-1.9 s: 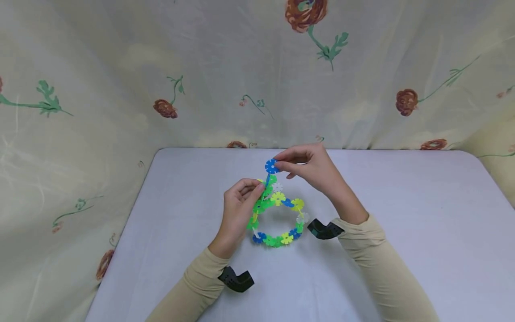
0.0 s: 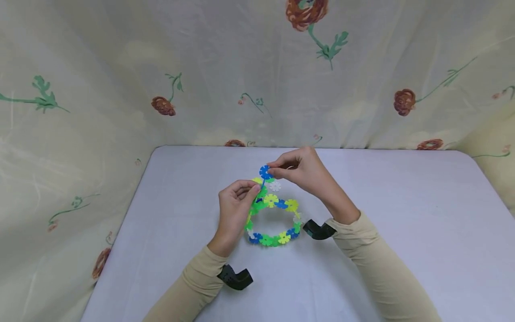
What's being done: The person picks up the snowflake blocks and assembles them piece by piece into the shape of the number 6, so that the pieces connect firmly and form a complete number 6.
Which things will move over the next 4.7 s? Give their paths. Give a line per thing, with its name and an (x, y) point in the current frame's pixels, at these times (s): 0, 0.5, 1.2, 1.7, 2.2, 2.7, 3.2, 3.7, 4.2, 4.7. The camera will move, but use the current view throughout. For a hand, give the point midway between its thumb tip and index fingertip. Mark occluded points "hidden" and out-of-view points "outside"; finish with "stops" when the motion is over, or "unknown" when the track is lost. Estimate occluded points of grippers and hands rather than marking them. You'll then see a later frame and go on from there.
light blue snowflake block: (266, 172) (266, 168) (259, 171) (254, 172) (253, 173) (255, 174) stops
white snowflake block: (275, 185) (275, 185) (275, 185) (275, 185) (275, 185) (275, 185) (278, 187) (278, 166) (269, 168) (268, 171)
left hand: (266, 184) (265, 181) (258, 173) (258, 175) stops
right hand: (273, 171) (277, 167) (279, 201) (277, 202) (286, 185) (278, 185) (281, 186) (282, 168) (277, 167) (275, 168)

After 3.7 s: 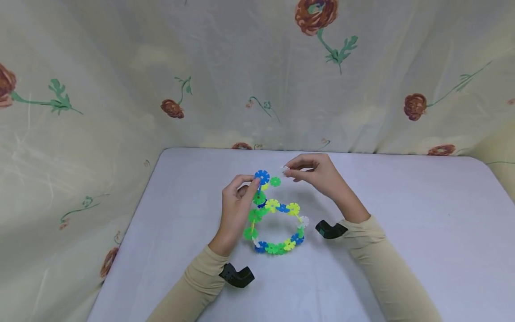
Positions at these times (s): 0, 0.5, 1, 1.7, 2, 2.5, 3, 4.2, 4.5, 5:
white snowflake block: (286, 169) (276, 172) (276, 174) (274, 178) (274, 178) (275, 179) (271, 174) stops
right hand: (289, 171) (284, 171) (282, 172) (281, 177) (279, 178) (278, 178) (276, 194) stops

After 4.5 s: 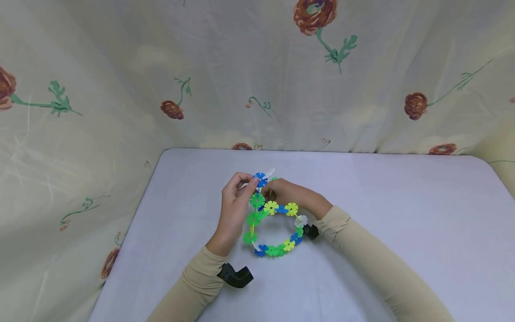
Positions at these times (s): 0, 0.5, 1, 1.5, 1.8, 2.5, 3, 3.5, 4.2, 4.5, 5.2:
light blue snowflake block: (261, 180) (261, 180) (261, 181) (261, 182) (261, 182) (260, 184) (257, 184) (256, 186) (255, 186) stops
dark blue snowflake block: (262, 207) (267, 200) (285, 166) (282, 168) (279, 171) (275, 173) (272, 169) (270, 170) (267, 170) (270, 171) (266, 173)
green snowflake block: (275, 182) (275, 182) (275, 182) (275, 182) (275, 182) (275, 182) (275, 182) (276, 181) (283, 173) (290, 171) (281, 176)
right hand: (273, 199) (274, 197) (291, 164) (290, 166) (287, 168) (283, 172) (283, 167) (279, 183) (287, 174) (294, 173) (286, 178)

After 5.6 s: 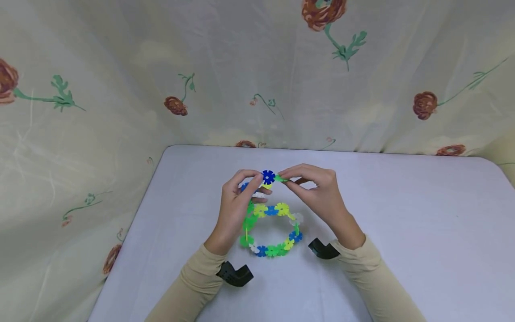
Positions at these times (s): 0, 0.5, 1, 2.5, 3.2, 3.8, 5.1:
dark blue snowflake block: (268, 177) (265, 179) (262, 177) (253, 174) stops
green snowflake block: (280, 179) (277, 180) (273, 179) (265, 173) stops
white snowflake block: (261, 194) (261, 194) (261, 194) (278, 180) (280, 174) (277, 175) (274, 173)
left hand: (268, 175) (267, 176) (264, 176) (256, 173) stops
right hand: (286, 179) (282, 181) (276, 179) (282, 177) (287, 170) (284, 173) (285, 166)

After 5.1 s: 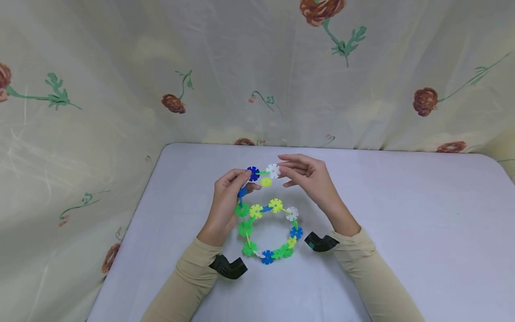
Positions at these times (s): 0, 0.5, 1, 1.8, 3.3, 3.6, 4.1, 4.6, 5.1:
yellow snowflake block: (266, 182) (266, 182) (266, 181) (276, 182) (290, 172) stops
right hand: (284, 164) (280, 183) (272, 181) (281, 179) (296, 173) stops

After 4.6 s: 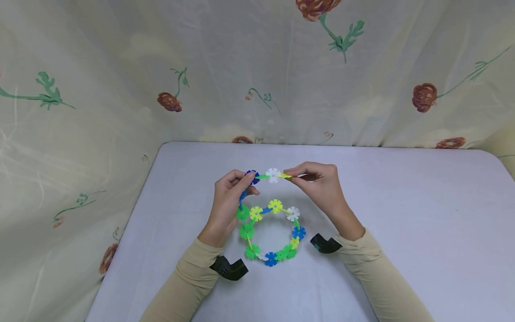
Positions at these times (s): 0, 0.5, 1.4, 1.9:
multicolored snowflake block assembly: (267, 222) (270, 223) (276, 228) (285, 227)
light blue snowflake block: (243, 195) (246, 198) (252, 195) (264, 195)
white snowflake block: hidden hidden (258, 187) (270, 187)
dark blue snowflake block: (253, 177) (255, 179) (264, 179) (276, 181)
green snowflake block: (263, 177) (266, 177) (274, 178) (285, 181)
white snowflake block: (274, 175) (275, 175) (282, 177) (292, 181)
yellow snowflake block: (285, 175) (288, 173) (291, 177) (301, 181)
left hand: (258, 177) (261, 178) (267, 178) (278, 179)
right hand: (291, 175) (291, 172) (306, 218) (314, 221)

